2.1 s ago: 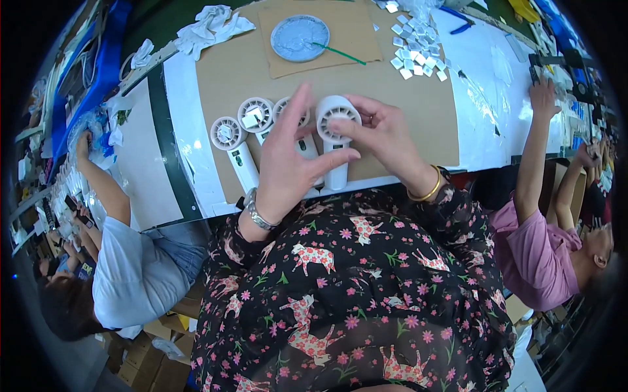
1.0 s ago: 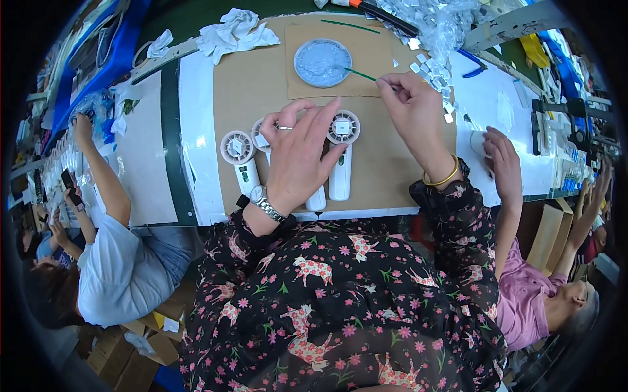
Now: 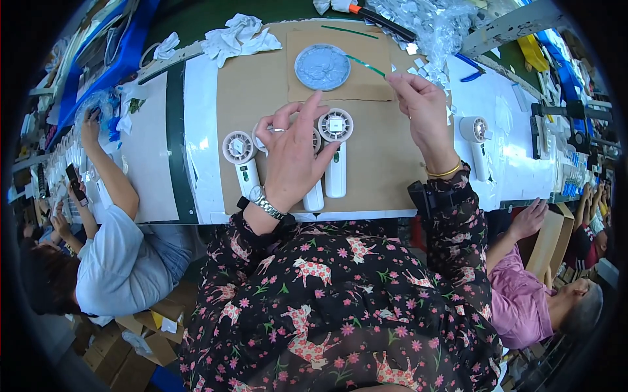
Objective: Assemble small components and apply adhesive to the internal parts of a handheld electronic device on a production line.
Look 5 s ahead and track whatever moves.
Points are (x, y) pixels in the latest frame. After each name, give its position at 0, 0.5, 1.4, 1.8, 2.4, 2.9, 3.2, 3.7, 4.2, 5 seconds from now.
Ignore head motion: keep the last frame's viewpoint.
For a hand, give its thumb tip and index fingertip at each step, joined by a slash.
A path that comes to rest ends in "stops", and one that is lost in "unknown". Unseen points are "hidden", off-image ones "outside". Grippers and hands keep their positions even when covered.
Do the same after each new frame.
white handheld fan: (336, 152) (331, 154) (328, 153) (326, 151) (324, 154) (320, 154) (323, 153) (328, 151) (339, 146) (177, 157)
green applicator stick: (367, 66) (363, 62) (362, 134) (358, 144) (346, 149) (353, 138) (352, 132) (358, 89) (356, 70) (364, 73)
left hand: (333, 144)/(320, 92) (328, 145)/(310, 92) (327, 145)/(305, 92) (324, 143)/(305, 91) (323, 145)/(303, 95) (320, 147)/(300, 96) unknown
right hand: (391, 78)/(386, 79) (398, 81)/(392, 81) (393, 146)/(389, 143) (385, 162)/(378, 151) (386, 177)/(371, 164) (383, 153)/(383, 147) (383, 145)/(380, 142) (387, 102)/(386, 99) (373, 78)/(375, 76) (384, 81)/(386, 79)

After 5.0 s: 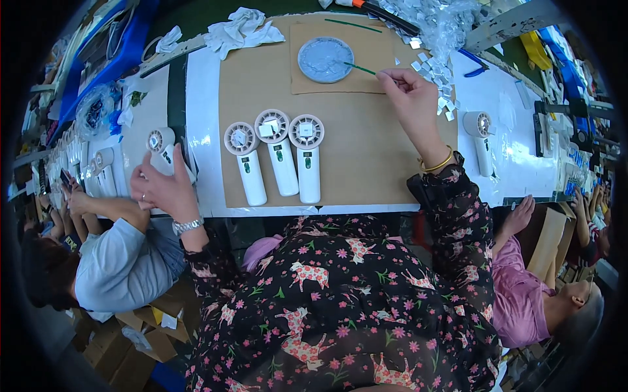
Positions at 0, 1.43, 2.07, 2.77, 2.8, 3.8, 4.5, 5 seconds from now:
white handheld fan: (308, 159) (325, 155) (314, 145) stops
green applicator stick: (358, 68) (361, 64) (363, 57) (356, 101) (354, 106) (330, 133) (338, 136) (345, 131)
left hand: (181, 150)/(164, 152) (318, 153)/(327, 142) (302, 146)/(314, 131) (297, 151)/(309, 138) (297, 151)/(308, 137) (292, 151)/(299, 142) (293, 143)/(293, 137) (294, 137)/(290, 135)
right hand: (380, 76)/(382, 74) (384, 76)/(381, 74) (392, 70)/(386, 71) (396, 118)/(390, 117) (394, 122)/(388, 120) (359, 144)/(359, 138) (369, 146)/(369, 141) (374, 139)/(372, 135)

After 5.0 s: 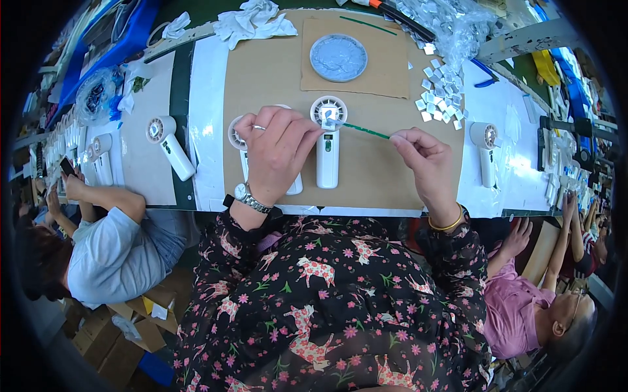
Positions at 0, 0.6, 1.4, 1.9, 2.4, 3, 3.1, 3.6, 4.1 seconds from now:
white handheld fan: (286, 148) (286, 148) (297, 157) (300, 139) (299, 140) stops
green applicator stick: (365, 130) (380, 75) (378, 77) (383, 69) (386, 46) (362, 88) (343, 97) (324, 119) (320, 138)
left hand: (315, 131)/(312, 129) (287, 134)/(277, 118) (292, 151)/(298, 135) (292, 138)/(306, 123) (285, 142)/(296, 126) (279, 144)/(288, 129) (279, 144)/(288, 129) (277, 145)/(285, 132) (275, 146)/(283, 136)
right hand: (394, 141)/(392, 137) (412, 93)/(407, 95) (396, 81)/(397, 82) (407, 78)/(405, 76) (423, 68)/(421, 77) (395, 100)/(389, 105) (387, 108)/(379, 111) (358, 126)/(357, 122) (351, 154)/(345, 147)

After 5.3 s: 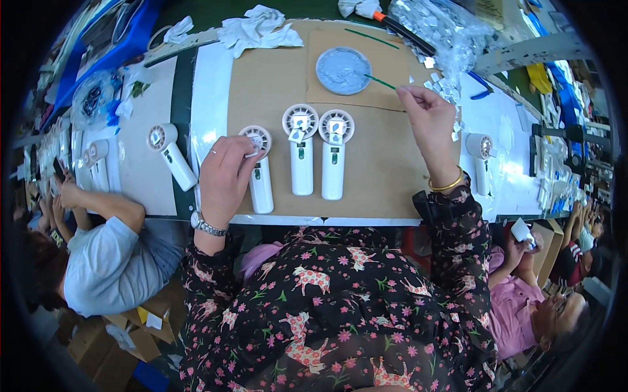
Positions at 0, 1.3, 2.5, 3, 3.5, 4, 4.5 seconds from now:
white handheld fan: (258, 169) (272, 153) (271, 152) (272, 152) (269, 153) stops
green applicator stick: (379, 81) (375, 72) (374, 82) (376, 77) (376, 67) (286, 134) (278, 149)
left hand: (258, 156)/(252, 143) (267, 147)/(272, 134) (259, 150)/(265, 137) (260, 150)/(268, 137) (253, 155)/(260, 140) (243, 168)/(247, 155) (247, 168)/(251, 157)
right hand: (399, 91)/(401, 89) (399, 82)/(395, 85) (398, 87)/(395, 91) (401, 86)/(395, 90) (404, 85)/(401, 89) (319, 146)/(318, 135) (309, 175)/(292, 167)

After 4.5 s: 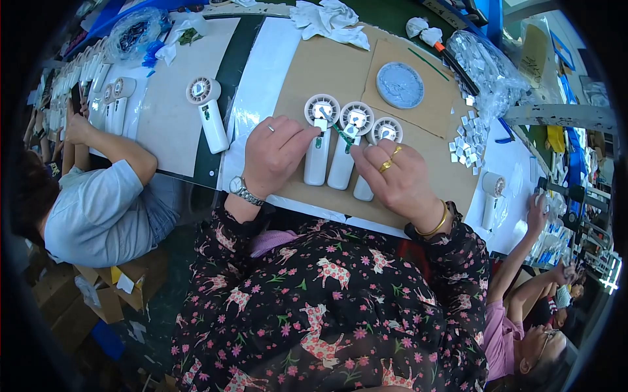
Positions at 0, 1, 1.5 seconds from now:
white handheld fan: (318, 139) (332, 130) (332, 130)
green applicator stick: (341, 131) (422, 106) (437, 104)
left hand: (305, 140)/(316, 131) (332, 124)/(325, 116) (359, 124)/(357, 120)
right hand: (369, 162)/(358, 150) (441, 132)/(443, 126) (502, 119)/(504, 115)

